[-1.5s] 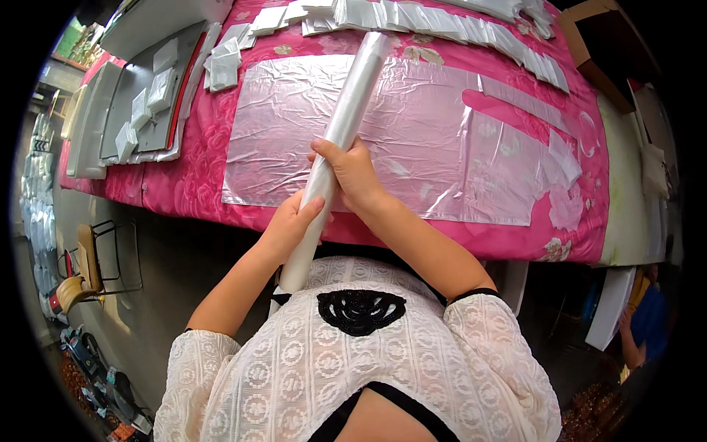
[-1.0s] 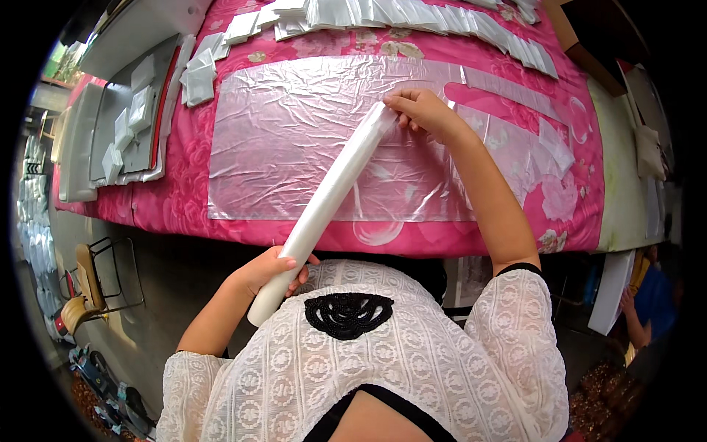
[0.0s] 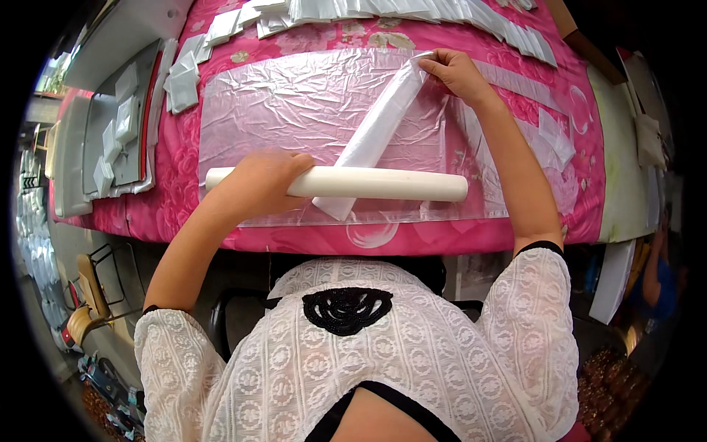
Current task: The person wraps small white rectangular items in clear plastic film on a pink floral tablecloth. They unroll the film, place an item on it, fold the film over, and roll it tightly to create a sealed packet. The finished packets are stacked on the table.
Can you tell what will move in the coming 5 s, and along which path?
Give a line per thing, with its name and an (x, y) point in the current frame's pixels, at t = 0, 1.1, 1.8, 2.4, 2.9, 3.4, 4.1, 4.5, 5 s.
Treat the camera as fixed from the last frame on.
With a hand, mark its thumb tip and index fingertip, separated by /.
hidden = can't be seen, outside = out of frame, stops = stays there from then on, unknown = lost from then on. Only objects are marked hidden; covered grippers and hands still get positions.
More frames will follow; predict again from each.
white roller tube: (337, 182) (417, 146) (366, 137) (376, 79) stops
clear plastic bag: (373, 133) (368, 128) (366, 165) (365, 170) (366, 169) (366, 132) (366, 129) (370, 172) (364, 151)
left hand: (300, 200)/(308, 171) (370, 265)/(373, 202) (365, 244)/(384, 217) (353, 255)/(359, 248) (353, 209)/(363, 173) (377, 204)/(365, 153) (358, 171)/(357, 162) (358, 217)/(361, 181) (347, 158)/(332, 124)
right hand: (419, 63)/(420, 65) (438, 163)/(439, 135) (385, 146)/(374, 122) (393, 217)/(367, 206) (386, 193)/(379, 180) (379, 149)/(386, 160) (393, 150)/(370, 129) (390, 186)/(378, 178) (378, 150)/(388, 163)

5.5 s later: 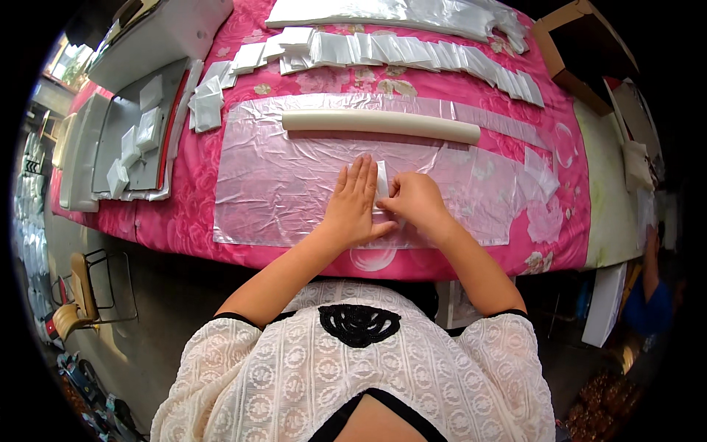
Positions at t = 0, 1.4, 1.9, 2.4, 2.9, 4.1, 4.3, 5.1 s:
white roller tube: (382, 123) (382, 123) (382, 123) (387, 121) (417, 203) (445, 190) stops
clear plastic bag: (380, 181) (191, 162) stops
clear plastic bag: (381, 149) (381, 149) (446, 172) (438, 182) (420, 167) (402, 178) (406, 183) (405, 186)
left hand: (394, 224)/(372, 163) (257, 168)/(248, 134) (270, 193)/(270, 158) (371, 142)/(383, 110) (403, 203)/(426, 201) (369, 211)/(371, 203) (382, 221)/(381, 215) (377, 198)/(377, 203)
right hand: (384, 200)/(397, 202) (355, 215)/(355, 179) (559, 221)/(572, 217) (489, 194)/(506, 172) (550, 207)/(552, 207) (400, 244)/(402, 221) (390, 242)/(398, 221) (587, 231)/(586, 230)

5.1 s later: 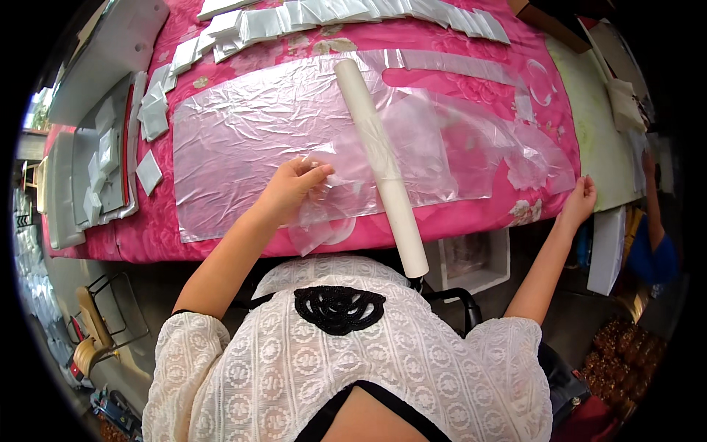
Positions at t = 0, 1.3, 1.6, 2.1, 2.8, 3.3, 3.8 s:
clear plastic bag: (348, 149) (353, 114) (352, 113) (349, 114) (352, 112) (343, 72) (346, 136)
left hand: (328, 167)/(330, 172) (362, 167)/(358, 127) (363, 172)/(357, 130) (361, 171)/(358, 129) (359, 171)/(359, 129) (316, 120)/(313, 105) (171, 191)/(167, 184)
right hand: (577, 173)/(576, 172) (382, 254)/(399, 252) (383, 178)/(405, 189) (385, 48)/(376, 57) (553, 33)/(544, 27) (330, 146)/(315, 82) (392, 202)/(390, 152)

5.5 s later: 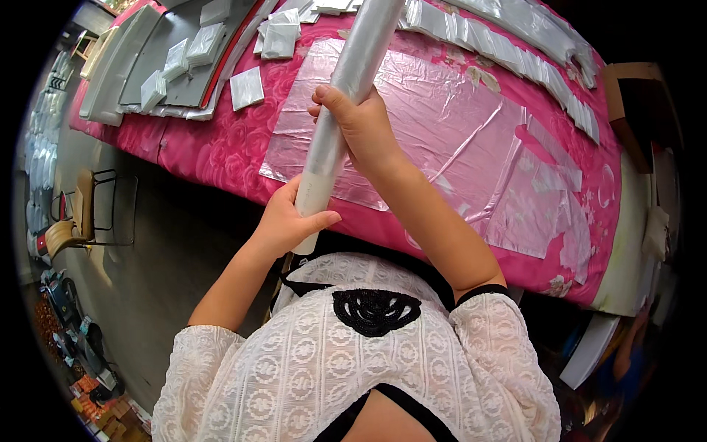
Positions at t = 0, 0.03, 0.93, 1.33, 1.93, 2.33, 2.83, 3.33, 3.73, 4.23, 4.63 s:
white roller tube: (337, 116) (343, 116) (372, 193) (365, 199) (392, 208) (442, 175) (441, 184) (480, 177) (459, 119) (469, 101) (469, 101)
clear plastic bag: (356, 66) (362, 64) (414, 155) (408, 162) (453, 151) (453, 147) (445, 149) (431, 175) (434, 173) (437, 175) (437, 179)
left hand: (332, 218)/(338, 191) (341, 217)/(341, 189) (346, 246)/(351, 243) (338, 255)/(345, 245) (337, 217)/(353, 189) (407, 235)/(439, 201) (411, 269)/(432, 218) (406, 253)/(434, 223) (406, 252)/(435, 237) (395, 256)/(410, 248) (402, 228)/(427, 199)
right hand: (320, 88)/(331, 76) (326, 88)/(337, 76) (473, 101)/(468, 101) (454, 116)/(452, 121) (514, 109)/(510, 110) (486, 103)/(483, 104) (447, 202)/(449, 173) (492, 198)/(495, 172) (469, 130)/(464, 106) (445, 225)/(429, 203) (441, 216)/(437, 199)

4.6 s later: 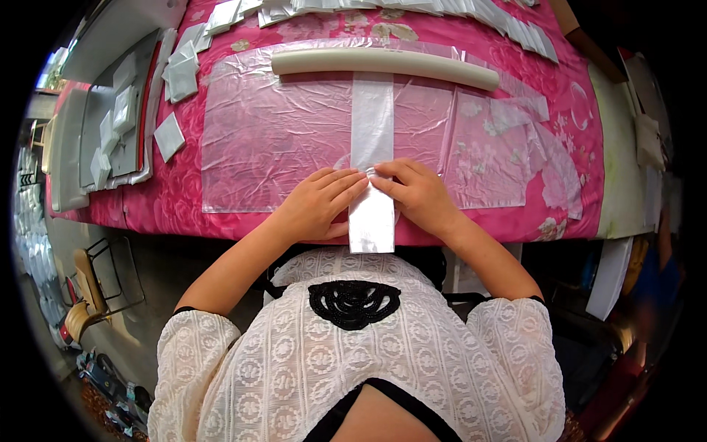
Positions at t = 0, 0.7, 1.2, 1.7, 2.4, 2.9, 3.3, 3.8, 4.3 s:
clear plastic bag: (372, 157) (377, 116) (376, 118) (379, 133) (372, 145) (383, 145) (371, 145) (266, 227) (173, 121)
left hand: (352, 219)/(366, 182) (385, 189)/(376, 134) (374, 184)/(369, 138) (364, 195)/(368, 178) (357, 156)/(344, 129) (401, 187)/(373, 123) (369, 202)/(357, 151) (283, 246)/(286, 247) (185, 130)/(167, 98)
right hand: (390, 193)/(378, 179) (387, 141)/(395, 157) (392, 147)/(384, 121) (404, 159)/(382, 151) (384, 146)/(393, 159) (384, 147)/(393, 160) (382, 156)/(385, 118) (263, 258)/(251, 221) (425, 78)/(428, 48)

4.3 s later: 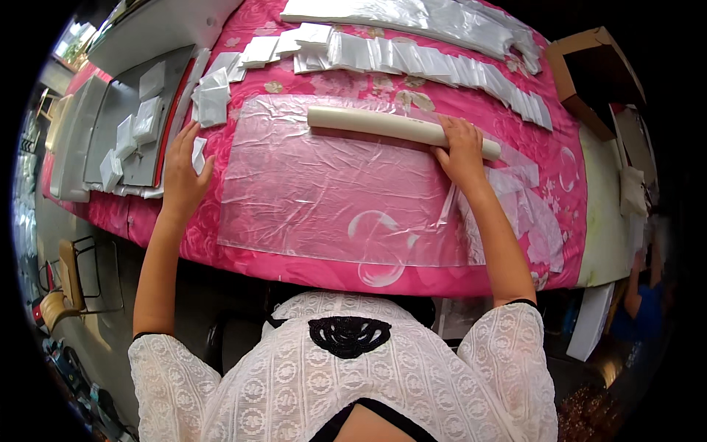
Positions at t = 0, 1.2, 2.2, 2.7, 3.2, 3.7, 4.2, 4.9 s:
white roller tube: (405, 128) (428, 208) stops
clear plastic bag: (381, 182) (422, 195) (378, 178) (392, 186) (392, 188) (345, 187) (341, 179) (402, 200)
left hand: (210, 158)/(198, 123) (383, 243)/(388, 191) (384, 216)/(376, 214) (316, 174)/(313, 181) (243, 170)/(234, 148) (428, 233)/(422, 221) (376, 232)/(376, 225) (311, 191)/(310, 188)
right hand: (435, 146)/(442, 119) (483, 190)/(496, 174) (381, 226)/(386, 209) (542, 154)/(540, 156) (544, 228)/(551, 229) (484, 230)/(494, 217) (376, 283)/(382, 250) (545, 218)/(545, 218)

